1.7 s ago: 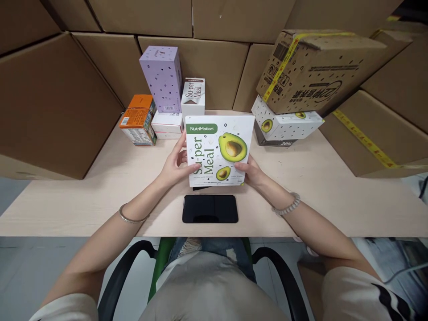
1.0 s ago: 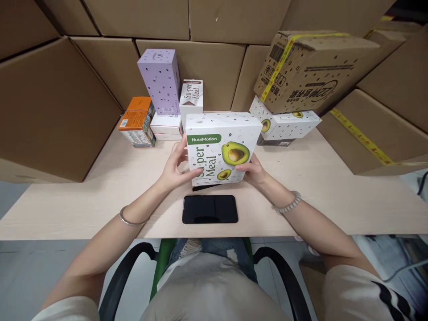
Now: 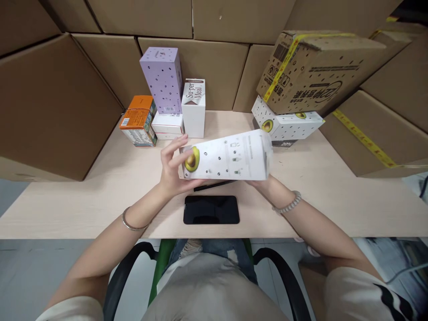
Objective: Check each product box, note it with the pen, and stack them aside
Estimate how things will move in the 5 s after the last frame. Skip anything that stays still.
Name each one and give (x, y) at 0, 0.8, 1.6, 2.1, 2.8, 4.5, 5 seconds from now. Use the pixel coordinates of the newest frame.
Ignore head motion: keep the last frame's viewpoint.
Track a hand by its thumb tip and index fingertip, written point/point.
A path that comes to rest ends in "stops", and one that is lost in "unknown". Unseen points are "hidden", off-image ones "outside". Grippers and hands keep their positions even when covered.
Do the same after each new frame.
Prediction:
white avocado Super Meal box: (226, 158) (228, 147) (231, 157) (235, 157) (233, 155) hidden (213, 150)
black pen: (213, 185) (214, 185) (287, 172) (267, 188) (260, 216) (215, 185) (215, 185)
black smartphone: (211, 210) (211, 210) (211, 210) (211, 210) (211, 210) (233, 170) (243, 155)
left hand: (209, 180)/(193, 151) (203, 170)/(191, 141) (209, 177)/(201, 145) (212, 179)/(210, 148) (210, 175)/(205, 146) unknown
right hand: (240, 148)/(228, 146) (234, 178)/(229, 181) (231, 168)/(238, 171) (225, 171)/(230, 179) (233, 178)/(234, 187) (238, 191)/(243, 152) (240, 185)/(255, 139)

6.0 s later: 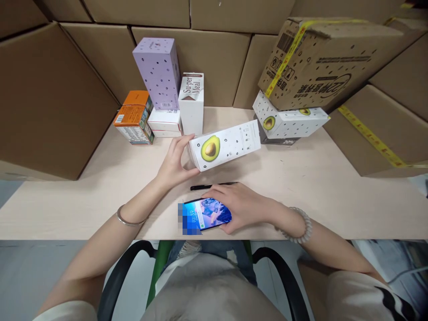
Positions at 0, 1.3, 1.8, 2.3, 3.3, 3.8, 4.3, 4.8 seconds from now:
white avocado Super Meal box: (225, 146) (238, 124) (246, 127) (255, 115) (249, 102) stops
white chocolate Super Meal box: (192, 103) (192, 103) (192, 103) (192, 103) (192, 103) (197, 100) (212, 124) (209, 137)
left hand: (202, 168)/(195, 137) (191, 147)/(197, 143) (188, 143)/(191, 142) (191, 146)/(195, 146) (192, 148)/(197, 150) (193, 149)/(195, 150) (186, 146)/(195, 138) (187, 149)/(191, 135)
right hand: (221, 225)/(202, 198) (235, 153)/(242, 132) (239, 157)/(262, 139) (240, 142)/(260, 148) (190, 116)/(210, 87) (189, 111)/(206, 90) (233, 144)/(242, 118) (229, 170)/(233, 140)

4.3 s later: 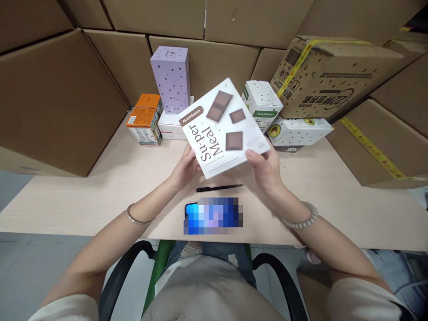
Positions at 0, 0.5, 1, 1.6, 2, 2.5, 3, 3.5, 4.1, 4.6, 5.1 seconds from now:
white chocolate Super Meal box: (223, 128) (219, 141) (218, 143) (236, 151) (218, 149) (230, 162) (232, 160) (233, 160) (233, 166) stops
black pen: (219, 187) (219, 187) (219, 187) (219, 187) (219, 187) (219, 187) (219, 187) (214, 193) (309, 212) (296, 200) (279, 206)
left hand: (197, 148)/(204, 141) (197, 152)/(200, 138) (202, 156)/(198, 136) (211, 178)/(206, 150) (209, 172)/(206, 154) (209, 180)/(201, 136) (208, 175)/(212, 142) (207, 175)/(211, 141) (208, 183)/(214, 153) (212, 180)/(220, 154) (211, 177)/(217, 152)
right hand: (243, 148)/(251, 124) (237, 173)/(240, 145) (236, 175)/(238, 147) unknown

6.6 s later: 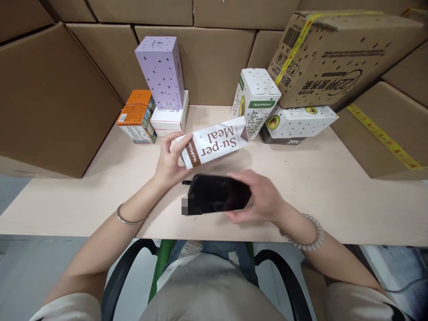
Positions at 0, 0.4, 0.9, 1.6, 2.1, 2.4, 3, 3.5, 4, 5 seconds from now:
white chocolate Super Meal box: (213, 143) (214, 145) (214, 145) (212, 137) (202, 127) (199, 128) (219, 113) (223, 103) (224, 98) (224, 98)
purple patterned tea box: (160, 72) (160, 72) (160, 72) (160, 72) (160, 72) (160, 72) (160, 72) (160, 72) (160, 72) (212, 135)
black smartphone: (219, 193) (265, 146) (264, 148) (228, 174) (210, 207) (209, 207) (212, 207) stops
left hand: (200, 161)/(191, 135) (201, 163)/(193, 137) (200, 163)/(193, 138) (200, 159)/(189, 129) (197, 157)/(180, 122) (199, 156)/(184, 120) (202, 161)/(194, 129) (202, 162)/(204, 144) (203, 161)/(205, 148) (180, 143)/(195, 136)
right hand: (226, 206)/(226, 177) (248, 177)/(285, 140) (246, 179)/(282, 141) (231, 195)/(235, 158) (220, 221)/(210, 196) (214, 221)/(208, 192) (222, 123)/(213, 111) (226, 115)/(219, 98) (156, 100)/(161, 57) (210, 146)/(251, 97)

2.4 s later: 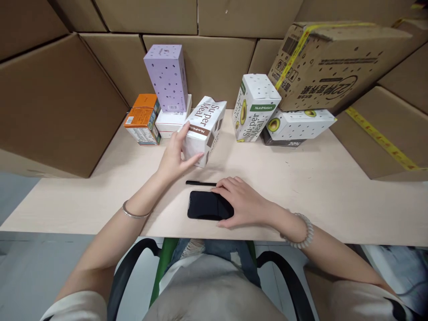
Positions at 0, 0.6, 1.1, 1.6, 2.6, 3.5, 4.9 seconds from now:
white chocolate Super Meal box: (205, 129) (223, 116) (226, 106) (229, 103) stops
purple patterned tea box: (167, 78) (167, 78) (167, 78) (167, 78) (216, 136) (223, 148) (222, 158)
left hand: (203, 157)/(189, 122) (205, 161)/(198, 131) (205, 163)/(208, 145) (206, 162)/(208, 150) (186, 144)/(199, 137) (198, 156)/(207, 149) (207, 190)/(201, 136)
right hand: (217, 220)/(212, 192) (226, 125)/(216, 114) (228, 117)/(222, 102) (161, 104)/(167, 63) (214, 147)/(253, 101) (246, 168)/(262, 127) unknown

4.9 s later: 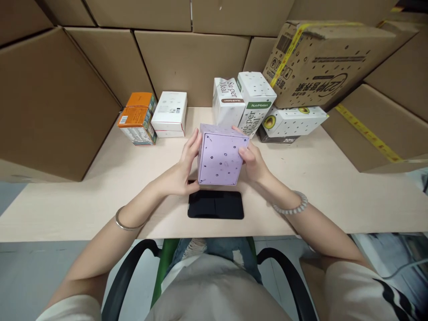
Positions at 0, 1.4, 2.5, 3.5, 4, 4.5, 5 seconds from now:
purple patterned tea box: (221, 156) (215, 151) (204, 139) (191, 134) (201, 141) stops
black pen: (193, 182) hidden (227, 217) (208, 184) stops
black smartphone: (215, 204) (215, 204) (215, 204) (210, 202) (245, 149) (245, 147) (237, 152)
left hand: (206, 188)/(200, 135) (210, 180)/(213, 150) (206, 173)/(197, 134) (199, 163)/(188, 131) (206, 167)/(204, 142) stops

